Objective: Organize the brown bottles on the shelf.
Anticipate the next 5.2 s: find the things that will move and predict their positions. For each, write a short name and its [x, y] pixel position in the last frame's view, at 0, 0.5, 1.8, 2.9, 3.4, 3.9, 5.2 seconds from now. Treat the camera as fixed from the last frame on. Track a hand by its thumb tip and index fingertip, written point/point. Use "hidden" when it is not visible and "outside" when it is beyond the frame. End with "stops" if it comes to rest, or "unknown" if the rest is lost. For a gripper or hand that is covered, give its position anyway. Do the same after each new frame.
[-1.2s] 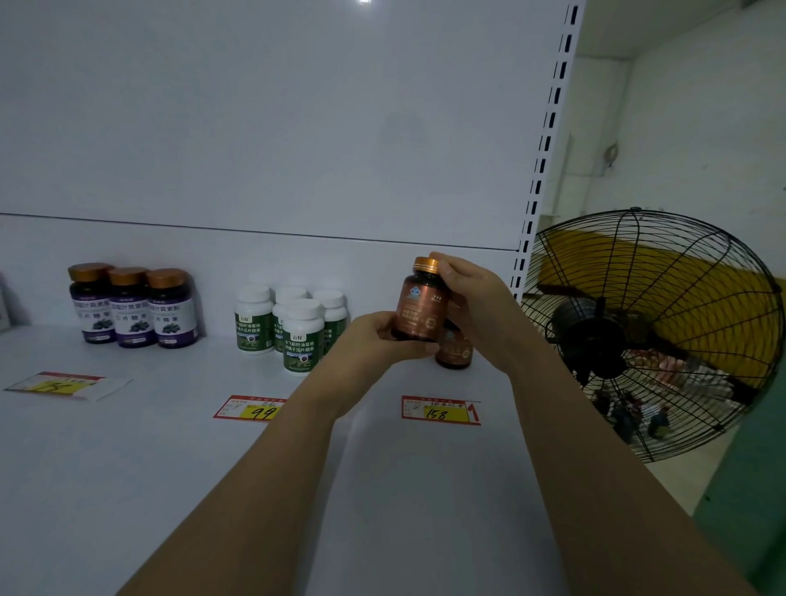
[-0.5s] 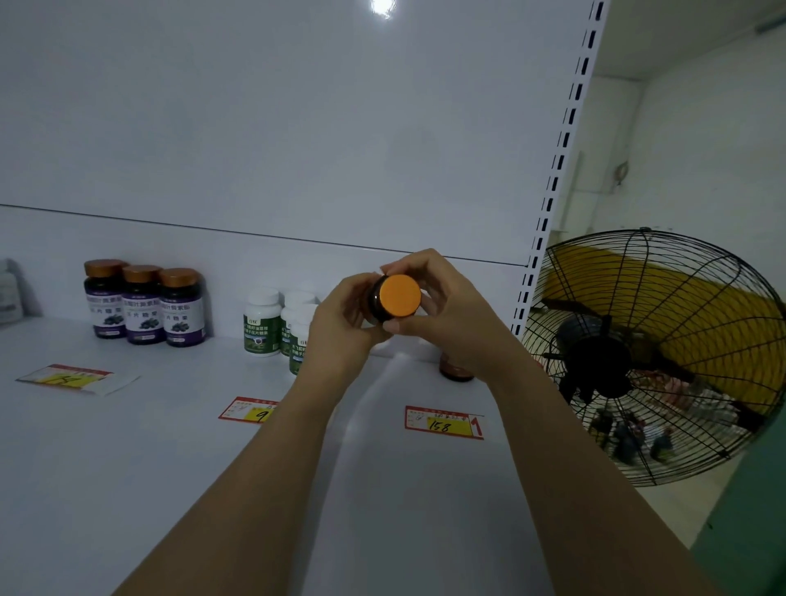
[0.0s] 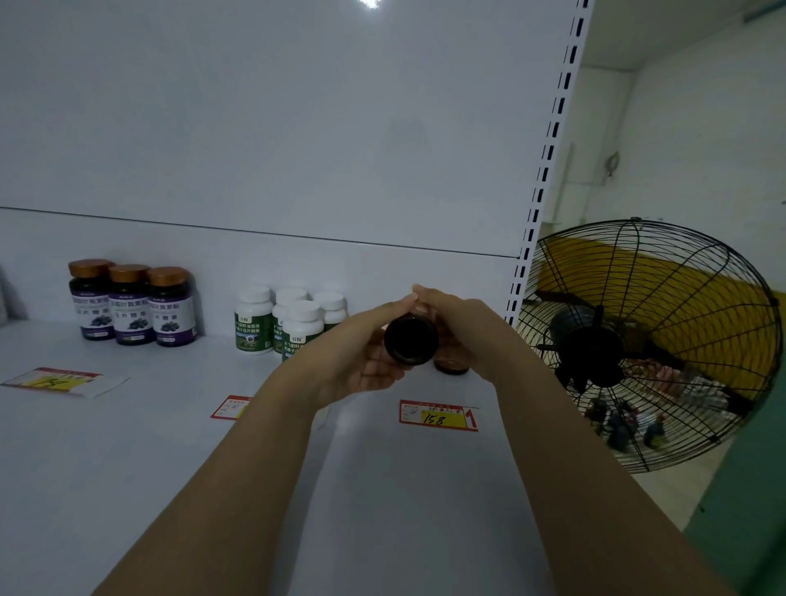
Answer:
brown bottle with orange cap: [411, 339] [409, 322] [421, 347] stops
brown bottle with orange cap: [451, 365] [451, 365] [453, 340] [412, 323] [414, 320] [423, 310] [434, 299]
left hand: [416, 299]/[422, 339] [423, 346]/[420, 325] [406, 384]/[388, 356] [440, 374]/[414, 333] [442, 367]/[415, 326] [447, 360]/[419, 317] [449, 351]/[420, 307]
right hand: [412, 288]/[411, 323] [409, 295]/[411, 276] [450, 306]/[449, 294] [419, 281]/[410, 274] [414, 276]/[411, 274] [430, 270]/[423, 266] [444, 271]/[436, 267]

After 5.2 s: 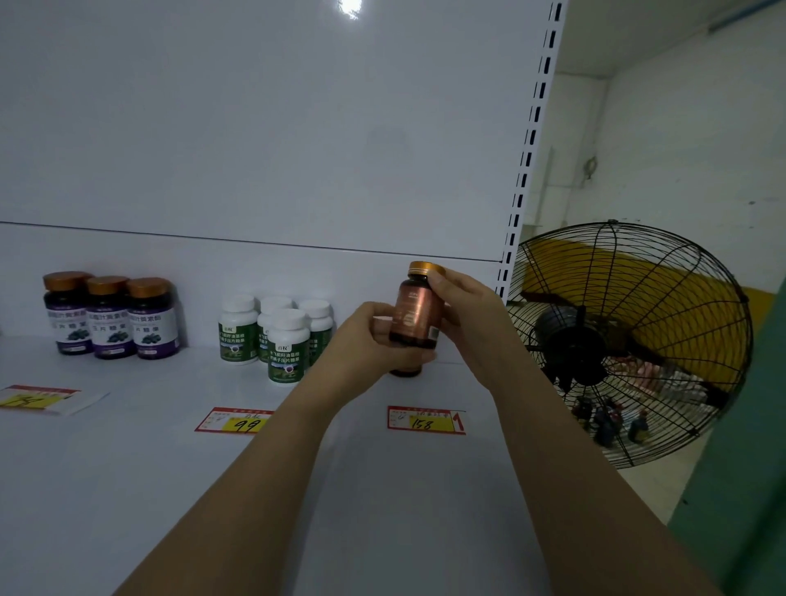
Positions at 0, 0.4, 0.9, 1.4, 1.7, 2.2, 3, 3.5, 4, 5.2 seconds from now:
brown bottle with orange cap: [418, 306] [414, 312] [410, 321] [373, 308] [398, 290] [406, 351] [404, 344] [419, 339] [420, 333] [439, 343]
left hand: [434, 356]/[405, 313] [431, 362]/[404, 323] [430, 361]/[412, 326] [372, 329]/[364, 287] [415, 326]/[390, 283] [417, 308]/[419, 347] [417, 362]/[397, 339] [423, 394]/[413, 338] [429, 389]/[412, 326] [389, 386]/[376, 359]
right hand: [428, 276]/[420, 272] [424, 278]/[410, 287] [418, 292]/[405, 290] [375, 346]/[376, 290] [402, 295]/[398, 256] [404, 298]/[403, 336] [399, 314]/[400, 299] [413, 302]/[416, 298] [421, 297]/[417, 292] [433, 326]/[450, 304]

